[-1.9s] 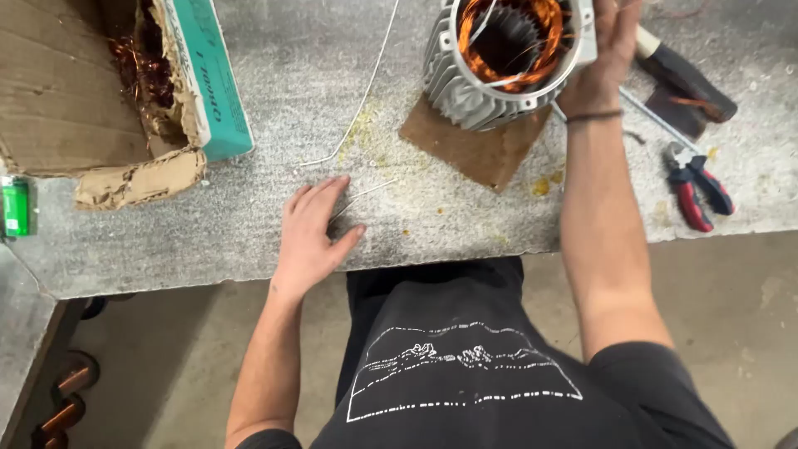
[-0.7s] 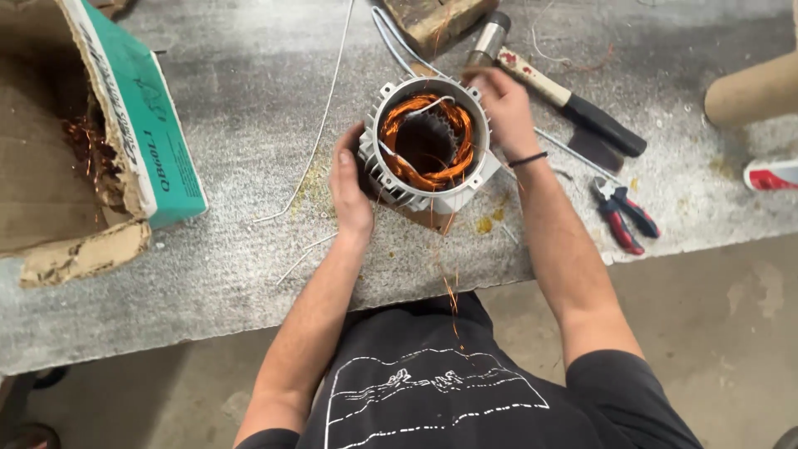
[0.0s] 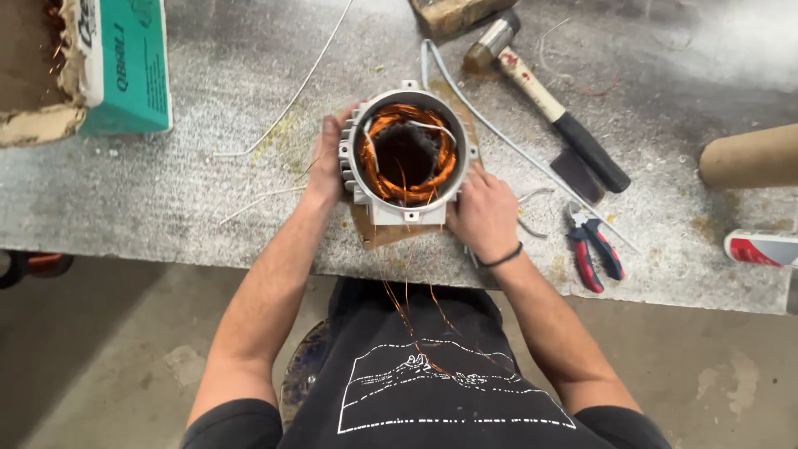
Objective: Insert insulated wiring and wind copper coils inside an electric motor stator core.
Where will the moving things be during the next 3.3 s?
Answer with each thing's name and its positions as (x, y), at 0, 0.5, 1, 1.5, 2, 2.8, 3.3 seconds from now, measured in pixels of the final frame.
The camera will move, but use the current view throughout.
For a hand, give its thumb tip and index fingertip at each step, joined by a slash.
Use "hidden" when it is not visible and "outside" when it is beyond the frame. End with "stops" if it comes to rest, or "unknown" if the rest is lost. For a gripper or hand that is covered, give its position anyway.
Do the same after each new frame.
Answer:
motor stator with copper windings: (407, 155) (418, 199) stops
brown cardboard pad: (405, 224) (403, 294) stops
left hand: (325, 122)/(361, 104) (322, 164)/(321, 136) (366, 300)/(357, 295) (365, 236)/(356, 183) (368, 339)/(392, 312) (398, 197)/(400, 92) (428, 156)/(449, 136)
right hand: (450, 195)/(457, 173) (482, 216)/(492, 177) (390, 290)/(348, 268) (498, 45)/(486, 62) outside/(494, 9) (407, 163)/(420, 71) (433, 144)/(426, 85)

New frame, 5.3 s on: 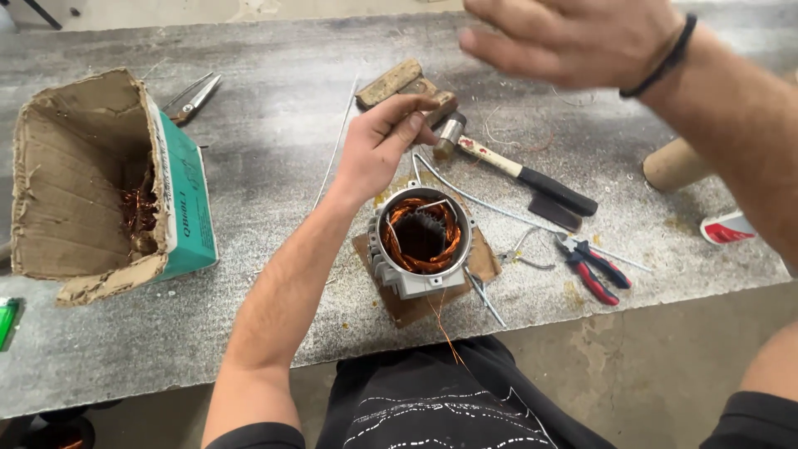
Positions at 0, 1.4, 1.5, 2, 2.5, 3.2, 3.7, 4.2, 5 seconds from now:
left hand: (420, 120)/(433, 108) (430, 111)/(440, 95) (430, 116)/(440, 100) (426, 119)/(434, 101) (333, 269)/(332, 233) (460, 257)/(466, 243) (448, 272)/(454, 259) (442, 298)/(443, 263) (412, 272)/(414, 264)

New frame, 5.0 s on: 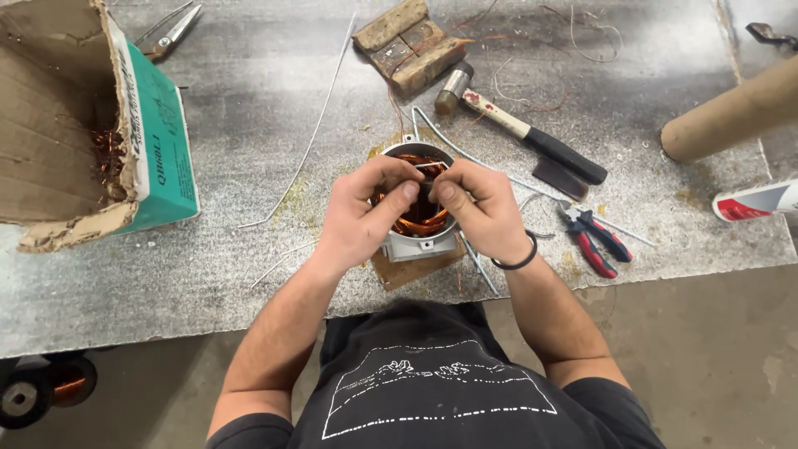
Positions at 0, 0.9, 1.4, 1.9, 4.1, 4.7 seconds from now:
red and blue cutting pliers: (591, 238) (591, 233) (629, 243) (527, 180) (553, 219) (525, 211)
short white insulating sleeve: (267, 271) (267, 271) (267, 271) (267, 271) (267, 271) (237, 267)
left hand: (414, 189)/(416, 182) (415, 158)/(420, 148) (464, 159)/(469, 149) (449, 148)/(454, 141) outside (239, 275)/(223, 269)
right hand: (441, 183)/(439, 190) (577, 232)/(603, 215) (640, 260)/(635, 244) (548, 187)/(544, 163) (537, 227)/(560, 221) (530, 228)/(545, 200)

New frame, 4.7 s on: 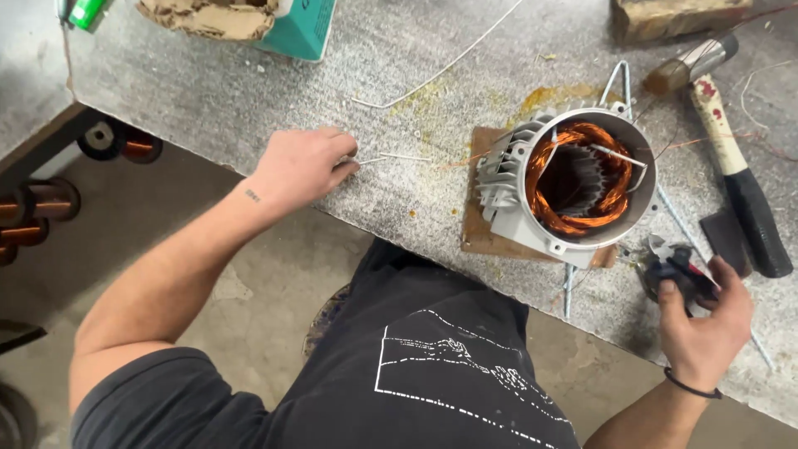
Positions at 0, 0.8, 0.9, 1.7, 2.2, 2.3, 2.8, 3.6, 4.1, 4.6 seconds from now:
red and blue cutting pliers: (680, 272) (744, 317) stops
short white insulating sleeve: (359, 161) (416, 298) (439, 296) (619, 283) (652, 257) (654, 257) (655, 255) (660, 263) (657, 266) (628, 274)
left hand: (357, 169)/(345, 154) (449, 304)/(459, 292) (499, 332)/(512, 320) (583, 258)/(604, 246) (594, 256)/(624, 240) (592, 257)/(622, 239) (588, 254)/(616, 239) (589, 251)/(612, 235) (587, 252)/(613, 236) (574, 262)/(600, 247)
right hand: (667, 289)/(711, 274) (513, 353)/(532, 332) (509, 349)/(531, 338) (689, 314)/(712, 307) (713, 285)/(735, 284) (713, 284)/(735, 282) (707, 275)/(732, 274) (713, 290)/(745, 282) (707, 289)/(742, 281) (671, 289)/(692, 285)

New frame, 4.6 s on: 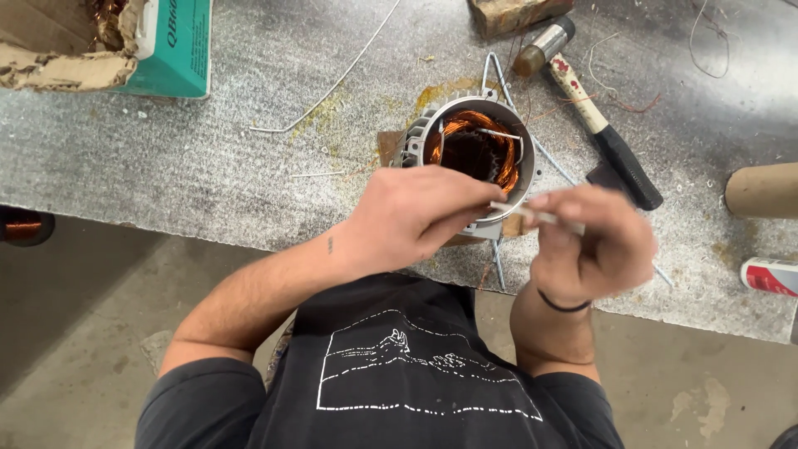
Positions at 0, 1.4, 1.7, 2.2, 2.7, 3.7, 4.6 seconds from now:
short white insulating sleeve: (536, 215) (478, 210) (472, 206) (486, 217) hidden hidden hidden
left hand: (478, 212)/(496, 192) (467, 219)/(479, 200) (462, 217)/(473, 191) (472, 226)/(483, 205) (477, 214)/(475, 202) (486, 225)/(492, 210) (344, 197)/(349, 186)
right hand: (559, 216)/(575, 207) (493, 211)/(506, 207) (497, 208)/(509, 204) (498, 219)/(515, 217) (509, 207)/(522, 208) (501, 204)/(516, 215) (643, 245)/(634, 239)

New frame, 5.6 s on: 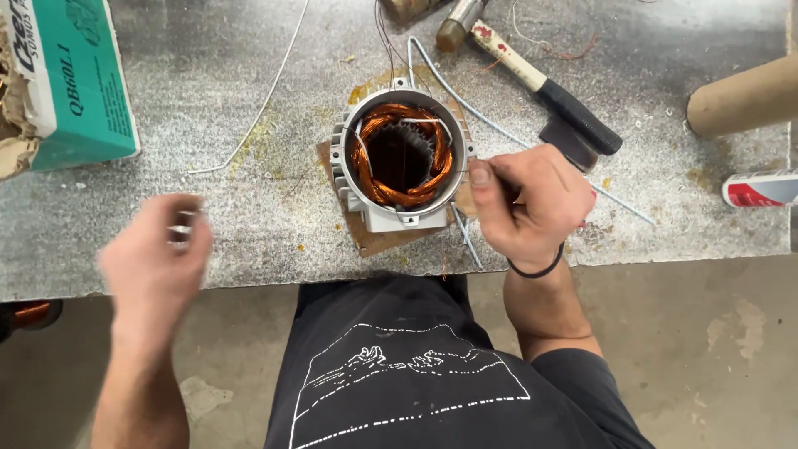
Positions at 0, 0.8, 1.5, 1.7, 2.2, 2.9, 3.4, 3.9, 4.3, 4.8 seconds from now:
short white insulating sleeve: (181, 229) (418, 114) (414, 112) (417, 115) (426, 131) (442, 154) (443, 173) hidden hidden hidden
left hand: (203, 213)/(195, 203) (424, 145)/(427, 128) (418, 136)/(427, 114) (420, 137)/(428, 115) (427, 152)/(436, 136) (435, 172)/(441, 154) (434, 186)/(442, 170) (441, 186)/(446, 167) (379, 197)/(393, 172) (388, 217)/(393, 204)
right hand: (477, 160)/(490, 167) (448, 173)/(455, 155) (425, 175)/(425, 160) (426, 174)/(426, 159) (421, 180)/(430, 160) (463, 172)/(470, 144) (451, 151)/(462, 146) (471, 145)/(485, 145) (495, 173)/(502, 148) (492, 200)/(492, 190)

